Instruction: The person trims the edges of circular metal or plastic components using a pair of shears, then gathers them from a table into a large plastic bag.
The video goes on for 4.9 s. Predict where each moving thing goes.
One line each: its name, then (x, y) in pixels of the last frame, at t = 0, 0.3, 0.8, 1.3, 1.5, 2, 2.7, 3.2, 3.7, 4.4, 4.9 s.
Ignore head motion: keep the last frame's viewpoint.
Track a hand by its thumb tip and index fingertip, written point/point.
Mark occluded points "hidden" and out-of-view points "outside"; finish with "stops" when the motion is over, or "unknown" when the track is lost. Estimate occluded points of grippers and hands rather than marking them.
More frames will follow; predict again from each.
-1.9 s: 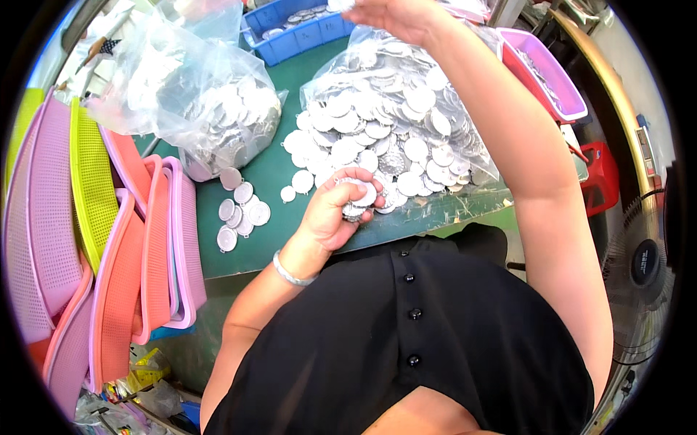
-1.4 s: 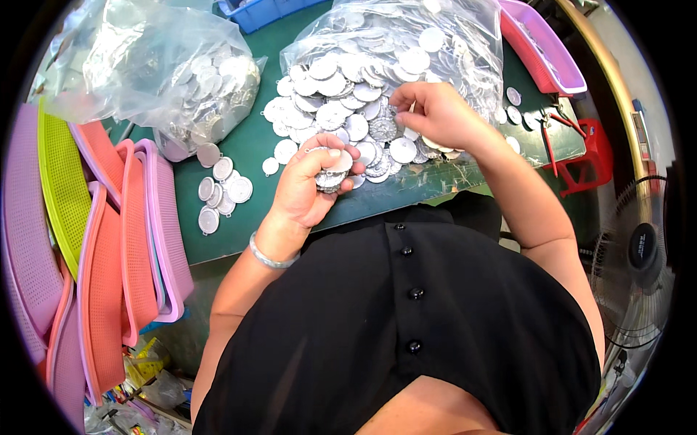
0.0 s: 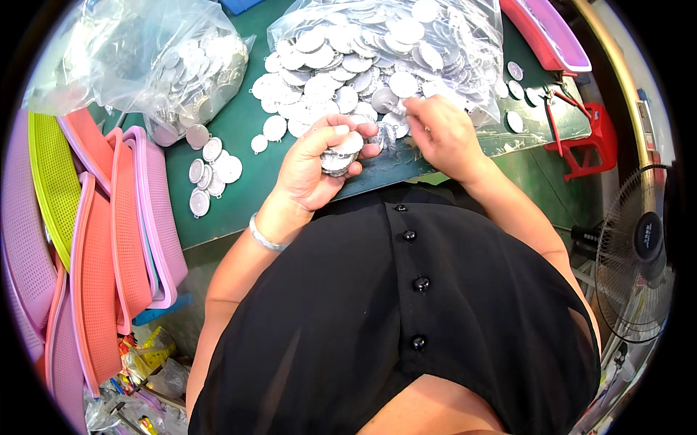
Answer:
stack of silver discs: (341, 153) (346, 149) (351, 150) (345, 171) (352, 185) (311, 140) hidden hidden hidden hidden hidden
silver disc: (401, 108) (402, 106) (366, 126) hidden hidden hidden hidden hidden hidden hidden hidden
silver disc: hidden (408, 151) (408, 151) (409, 138) (371, 154) (314, 119) hidden hidden hidden hidden hidden
silver disc: hidden hidden hidden hidden hidden hidden hidden hidden (353, 117) (324, 126) hidden
left hand: (343, 130)/(351, 121) (354, 130)/(359, 121) (353, 123)/(358, 114) (343, 167)/(354, 142) (352, 163)/(372, 144) (305, 121)/(316, 116) (115, 1)/(116, 1) (228, 55)/(233, 36) (341, 137)/(339, 121) (326, 136)/(324, 120) (343, 127)/(340, 116)
right hand: (415, 121)/(410, 103) (418, 103)/(419, 90) (414, 151)/(413, 122) (420, 139)/(417, 124) (394, 150)/(385, 136) (360, 141)/(343, 110) (409, 138)/(403, 123) (363, 145)/(356, 117) (369, 113)/(365, 108) (379, 118)/(373, 108) (377, 120)/(368, 112)

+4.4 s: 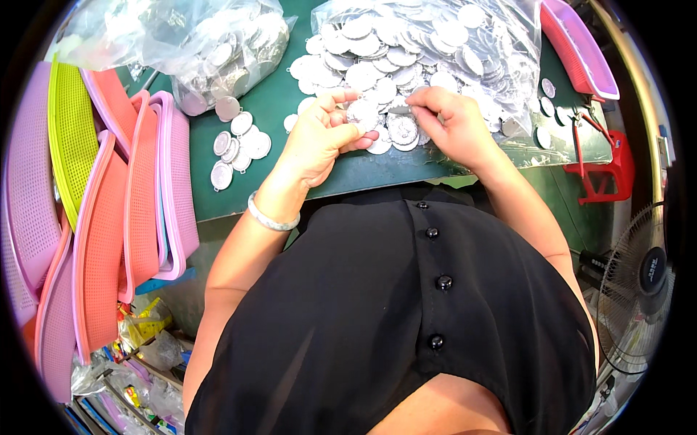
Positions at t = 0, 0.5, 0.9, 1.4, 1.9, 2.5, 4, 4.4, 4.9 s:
stack of silver discs: hidden (362, 117) (351, 126) (359, 138) (357, 125) (358, 123) (345, 129) (348, 132) (353, 138)
silver disc: (401, 109) (393, 117) (355, 122) hidden hidden hidden hidden hidden hidden
silver disc: hidden hidden (400, 128) (407, 108) (361, 117) hidden hidden hidden hidden
silver disc: hidden hidden hidden (405, 139) (405, 139) (405, 139) (405, 139) (405, 139) (415, 128)
left hand: (362, 123)/(362, 108) (382, 117)/(379, 106) (355, 117)/(352, 112) (376, 124)/(371, 120) (355, 114)/(356, 105) (383, 123)/(380, 106) (339, 126)/(348, 105) (340, 127)/(355, 98) (353, 131)/(363, 106)
right hand: (417, 113)/(412, 103) (416, 115)/(407, 106) (413, 142)/(404, 116) (421, 103)/(414, 102) (411, 134)/(404, 103) (423, 100)/(409, 84) (417, 150)/(405, 109) (415, 154)/(403, 107) (424, 134)/(418, 114)

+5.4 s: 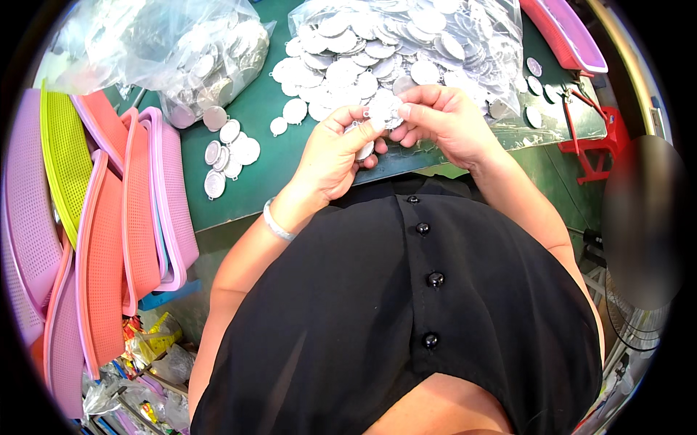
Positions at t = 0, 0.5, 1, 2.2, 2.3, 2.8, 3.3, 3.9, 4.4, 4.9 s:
stack of silver discs: (362, 142) (343, 134) (353, 147) (353, 136) (353, 136) (368, 140) (366, 133) (374, 123) (388, 110) (386, 112)
silver disc: (384, 110) (343, 128) hidden hidden hidden hidden hidden hidden hidden hidden
silver disc: hidden hidden hidden (416, 126) (416, 125) (416, 109) (377, 115) hidden hidden hidden
silver disc: hidden hidden hidden hidden hidden hidden (427, 73) (420, 70) (401, 89) (392, 100)
left hand: (374, 123)/(374, 113) (343, 121)/(351, 102) (362, 122)/(367, 116) (355, 118)/(361, 103) (355, 118)/(363, 102) (376, 121)/(385, 110) (365, 117)/(374, 103) (386, 96)/(389, 93) (393, 89)/(392, 88) (387, 98)/(398, 79)
right hand: (404, 108)/(393, 105) (416, 138)/(406, 109) (415, 133)/(402, 117) (429, 139)/(414, 108) (429, 136)/(416, 107) (431, 110)/(422, 97) (438, 89)/(432, 56) (434, 65)/(426, 49) (464, 105)/(451, 72) (456, 111)/(445, 89)

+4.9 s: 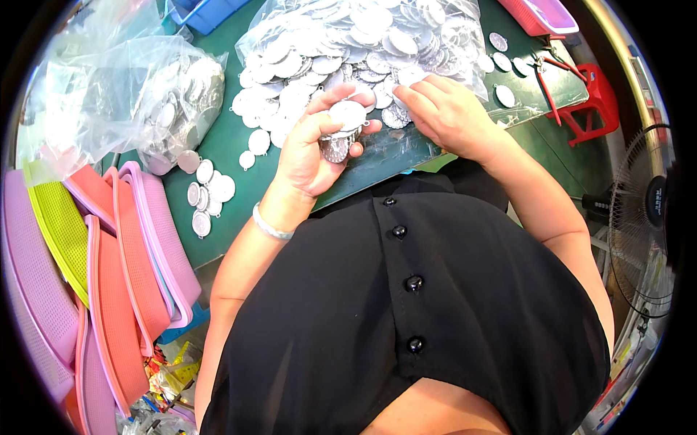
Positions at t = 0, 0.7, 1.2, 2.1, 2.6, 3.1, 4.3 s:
stack of silver discs: (342, 129) (350, 137) (362, 136) (359, 137) (359, 136) (357, 136) (361, 141)
silver disc: hidden (401, 87) (392, 98) (366, 125) hidden hidden hidden
silver disc: hidden hidden hidden (406, 90) (372, 109) (368, 119) hidden
silver disc: hidden hidden hidden hidden (404, 86) (400, 86) (381, 100)
left hand: (340, 116)/(349, 91) (354, 116)/(361, 101) (368, 103)/(376, 101) (359, 109)/(368, 104) (363, 115)/(368, 102) (350, 112)/(362, 106) (372, 119)/(373, 111)
right hand: (419, 110)/(402, 90) (412, 97)/(407, 74) (405, 89)/(393, 75) (421, 83)/(416, 64) (415, 96)/(406, 66) (415, 83)/(408, 65) (405, 100)/(393, 82)

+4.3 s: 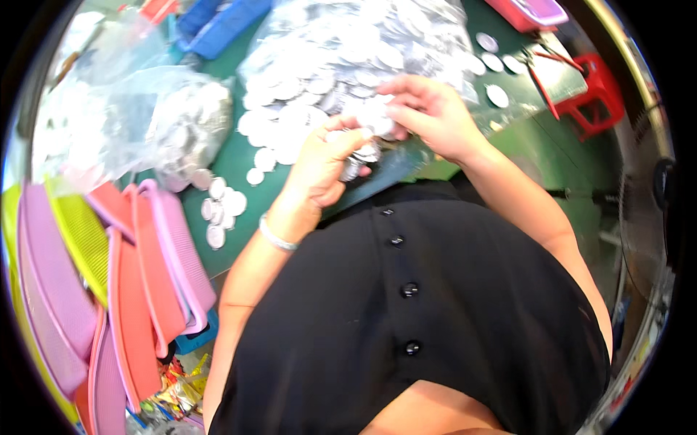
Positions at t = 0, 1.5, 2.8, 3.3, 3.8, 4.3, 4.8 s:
red-handled shears: (541, 70) (541, 70) (541, 70) (544, 78) (563, 118) (503, 164) (492, 164)
embossed silver disc: hidden (409, 110) (445, 117) (452, 120) (455, 130) (451, 145) (448, 151)
left hand: (367, 132)/(370, 125) (400, 102)/(422, 101) (454, 116)/(458, 115) (463, 124)/(467, 119) (470, 136)/(470, 134) (467, 153)/(467, 152) (468, 157)/(465, 158)
right hand: (398, 112)/(386, 97) (434, 128)/(436, 99) (537, 89)/(542, 54) (540, 83)/(544, 62) (552, 133)/(552, 102) (500, 180)/(497, 145) (490, 179)/(486, 154)

